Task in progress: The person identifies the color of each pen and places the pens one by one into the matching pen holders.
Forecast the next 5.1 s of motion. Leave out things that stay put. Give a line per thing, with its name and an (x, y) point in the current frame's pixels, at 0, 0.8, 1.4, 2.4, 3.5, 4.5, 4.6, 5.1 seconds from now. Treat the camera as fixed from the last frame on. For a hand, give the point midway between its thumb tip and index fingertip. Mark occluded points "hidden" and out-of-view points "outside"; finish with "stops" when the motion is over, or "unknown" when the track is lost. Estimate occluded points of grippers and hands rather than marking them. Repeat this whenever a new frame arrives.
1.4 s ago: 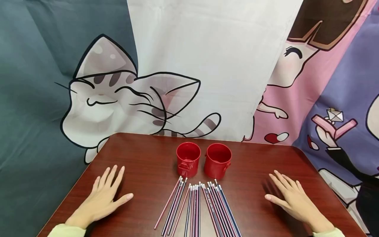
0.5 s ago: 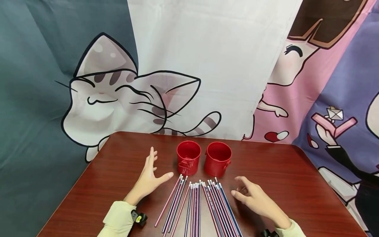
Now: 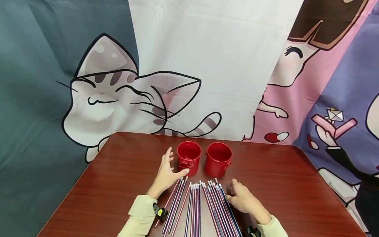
blue striped pencil: (231, 211) (231, 211) (231, 212) (230, 196) (222, 170) (204, 142) (202, 139) (194, 142)
left hand: (178, 159) (184, 155) stops
right hand: (227, 194) (229, 202) (228, 203) (230, 181) (224, 164) (207, 135) (205, 132) (197, 134)

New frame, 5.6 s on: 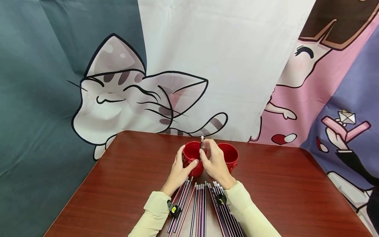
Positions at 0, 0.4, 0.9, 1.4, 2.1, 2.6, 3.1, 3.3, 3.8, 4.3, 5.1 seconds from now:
blue striped pencil: (201, 151) (199, 155) (194, 148) stops
blue striped pencil: (231, 209) (231, 209) (231, 209) (231, 209) (231, 208) (232, 208) (232, 209) (230, 205) (224, 189) (221, 158) (209, 137)
right hand: (200, 147) (199, 153) (206, 152) (219, 178) (225, 191) (228, 194) (225, 195) (224, 191) (223, 173) (223, 146) (213, 127)

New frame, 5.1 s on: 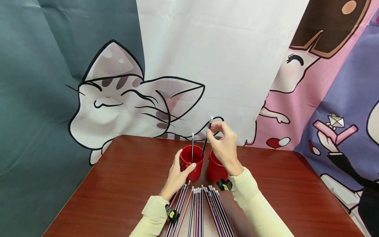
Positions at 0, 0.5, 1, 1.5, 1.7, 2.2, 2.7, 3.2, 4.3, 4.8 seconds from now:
blue striped pencil: (206, 139) (202, 148) (198, 156) (197, 158) (199, 156) (190, 149) stops
left hand: (188, 158) (187, 158) (187, 158) (187, 158) (187, 157) (187, 158) (188, 157) (186, 157) (222, 203) (223, 205)
right hand: (210, 129) (203, 140) (199, 153) (198, 155) (201, 155) (224, 156) (227, 157) stops

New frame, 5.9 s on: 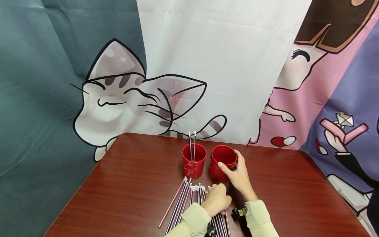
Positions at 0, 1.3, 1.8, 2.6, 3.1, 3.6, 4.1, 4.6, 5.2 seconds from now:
red striped pencil: (227, 215) (221, 185) (223, 151) (223, 134) (222, 144) (219, 152) (219, 156) (219, 156) (219, 151)
left hand: (226, 202) (224, 173) (226, 142) (226, 126) (224, 140) (221, 150) (221, 155) (221, 155) (207, 155)

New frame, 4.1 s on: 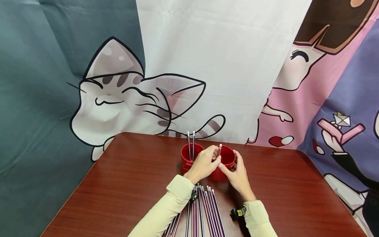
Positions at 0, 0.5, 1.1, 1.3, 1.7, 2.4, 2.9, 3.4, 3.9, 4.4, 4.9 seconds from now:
left hand: (220, 155) (220, 155) (206, 155) (200, 154) (190, 152) (189, 156) stops
right hand: (227, 158) (226, 159) (227, 159) (227, 159) (227, 159) (226, 159) (228, 159) (229, 177) (217, 203) (218, 203) (217, 194)

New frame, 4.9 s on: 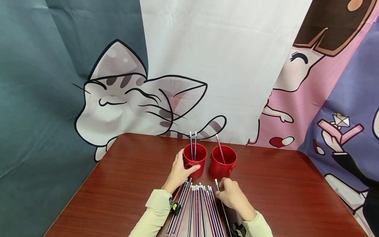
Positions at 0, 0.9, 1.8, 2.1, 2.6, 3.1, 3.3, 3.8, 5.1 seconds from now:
blue striped pencil: (224, 208) (217, 158) (205, 139) (205, 139) (200, 151) (200, 154) (200, 154) (194, 148) (194, 148)
right hand: (219, 193) (220, 145) (208, 128) (207, 129) (201, 146) (200, 151) (201, 152) (216, 153) (228, 159)

